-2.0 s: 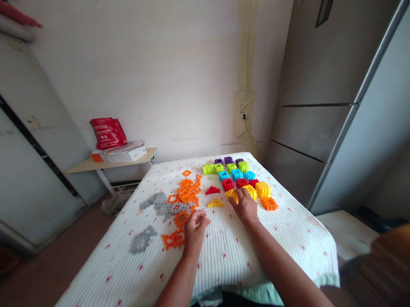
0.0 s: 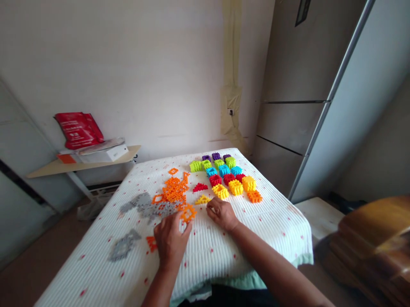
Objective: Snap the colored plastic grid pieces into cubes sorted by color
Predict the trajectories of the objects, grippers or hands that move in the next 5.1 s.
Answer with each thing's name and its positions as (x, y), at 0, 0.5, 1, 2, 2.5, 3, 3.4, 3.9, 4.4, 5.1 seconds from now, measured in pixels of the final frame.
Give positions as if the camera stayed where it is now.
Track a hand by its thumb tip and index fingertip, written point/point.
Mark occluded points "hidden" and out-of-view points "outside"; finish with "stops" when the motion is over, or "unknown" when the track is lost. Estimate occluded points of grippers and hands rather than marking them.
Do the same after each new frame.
orange square grid piece: (187, 212) (206, 222) (212, 212) (253, 196) (252, 197) (252, 197) (252, 197) (252, 197) (252, 197) hidden
orange square grid piece: hidden hidden hidden hidden hidden hidden (172, 202) (209, 217) (211, 220) (255, 195)
left hand: (187, 220)/(182, 213) (192, 223)/(197, 222) (190, 224)/(194, 218) (187, 223)/(192, 219) (170, 202)/(170, 196) (170, 201)/(171, 201) (174, 196)/(177, 199) (203, 213)/(204, 217) stops
right hand: (209, 209)/(208, 210) (208, 221)/(211, 216) (214, 221)/(216, 210) (252, 197)/(257, 195) (249, 197)/(251, 194) (249, 197)/(250, 195) (247, 198)/(248, 196) (216, 226)/(213, 209) (211, 230)/(207, 214) (256, 197)/(252, 191)

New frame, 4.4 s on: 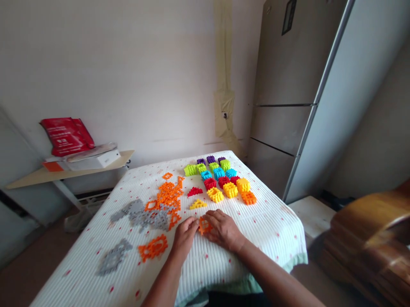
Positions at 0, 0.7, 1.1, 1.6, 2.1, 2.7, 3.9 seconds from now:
orange square grid piece: (205, 225) (249, 197) stops
orange square grid piece: (167, 176) (167, 176) (167, 176) (167, 176) (167, 175) hidden (200, 217)
left hand: (199, 220)/(199, 226) (199, 219)/(200, 223) (198, 220)/(200, 224) (160, 195)/(160, 191) (168, 180)/(169, 175) unknown
right hand: (205, 236)/(201, 219) (250, 200)/(246, 193) (249, 200)/(246, 194) (232, 211)/(230, 208) (231, 212)/(227, 212) (231, 211)/(227, 212) (204, 225)/(202, 212)

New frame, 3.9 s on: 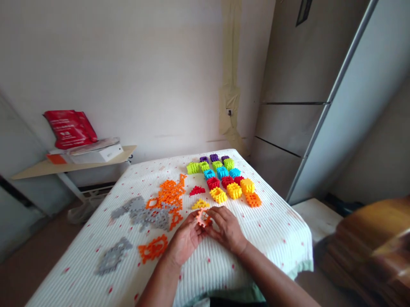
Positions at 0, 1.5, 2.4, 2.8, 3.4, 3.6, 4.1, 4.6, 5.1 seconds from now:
orange square grid piece: (203, 219) (251, 200) stops
orange square frame piece: hidden (168, 200) (201, 209) (208, 219) (238, 206) stops
left hand: (197, 219)/(200, 213) (174, 200)/(176, 198) (194, 210)/(197, 210) (202, 215)/(204, 215) (201, 219)/(204, 216) (196, 217)/(201, 214) (177, 196)/(178, 195) (170, 195)/(172, 194) (167, 206)/(168, 200)
right hand: (208, 227)/(205, 214) (248, 200)/(251, 196) (236, 214)/(235, 208) (214, 227)/(212, 216) (239, 212)/(241, 211) (238, 211)/(241, 213) (234, 211)/(233, 209) stops

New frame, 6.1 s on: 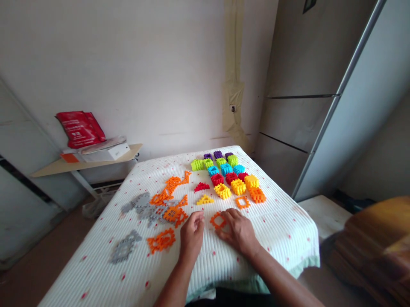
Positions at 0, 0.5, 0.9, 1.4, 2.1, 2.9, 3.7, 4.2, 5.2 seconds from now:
orange square frame piece: (218, 221) (243, 203) stops
orange triangle grid piece: hidden hidden hidden hidden hidden hidden hidden (162, 190) (202, 227)
orange triangle grid piece: (187, 176) (187, 176) (187, 176) (186, 174) (179, 178) (170, 183) stops
left hand: (202, 220)/(204, 215) (202, 219)/(204, 217) (199, 220)/(204, 218) (190, 180)/(186, 174) (169, 187)/(174, 184) (156, 196)/(160, 190) (159, 194)/(166, 193) (159, 195)/(165, 195) (195, 220)/(197, 220)
right hand: (221, 228)/(221, 219) (243, 206)/(244, 204) (243, 206)/(244, 206) (238, 208)/(237, 207) (239, 208)/(237, 209) (238, 208)/(237, 207) (237, 209)/(236, 208) (237, 209)/(236, 210) (235, 212)/(234, 213)

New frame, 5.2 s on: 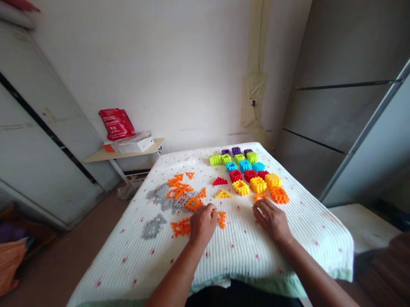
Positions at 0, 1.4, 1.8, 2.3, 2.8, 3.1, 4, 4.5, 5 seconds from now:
orange triangle grid piece: (220, 219) (221, 206) stops
orange square grid piece: (185, 225) hidden hidden (224, 225) (226, 227) (247, 207) (278, 192) (279, 194) (279, 196)
left hand: (214, 212)/(215, 213) (193, 212)/(193, 203) (193, 208)/(192, 200) (216, 233)/(221, 217) (207, 225)/(209, 213) (208, 225)/(209, 214) (209, 226)/(212, 217) (182, 223)/(186, 220) (177, 235)/(183, 222)
right hand: (255, 209)/(254, 210) (233, 209)/(229, 213) (233, 210)/(231, 216) (237, 218)/(232, 216) (229, 238)/(224, 226) (250, 216)/(250, 203) (276, 192)/(281, 188) (276, 192)/(280, 188) (276, 194)/(278, 191)

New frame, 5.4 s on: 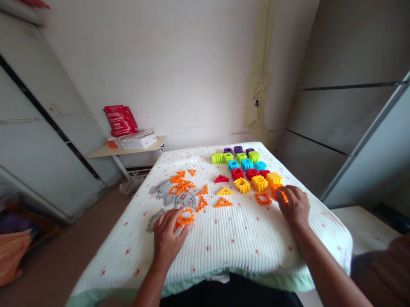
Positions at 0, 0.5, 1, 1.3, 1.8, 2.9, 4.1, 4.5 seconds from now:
orange square frame piece: (185, 217) (231, 221) (231, 221) (258, 196) (263, 198) stops
orange triangle grid piece: (181, 221) (181, 221) (181, 221) (181, 221) (181, 221) (192, 223) (224, 203) (224, 203)
left hand: (184, 225)/(185, 211) (230, 228)/(229, 210) (209, 215)/(209, 211) (210, 215)/(209, 212) (209, 216)/(210, 212) (186, 224)/(194, 217) (211, 205)/(216, 209) (214, 205)/(218, 210)
right hand: (279, 192)/(279, 190) (244, 217)/(242, 219) (230, 228)/(235, 222) (255, 203)/(259, 198) (263, 202)/(266, 201) (254, 204)/(254, 205) stops

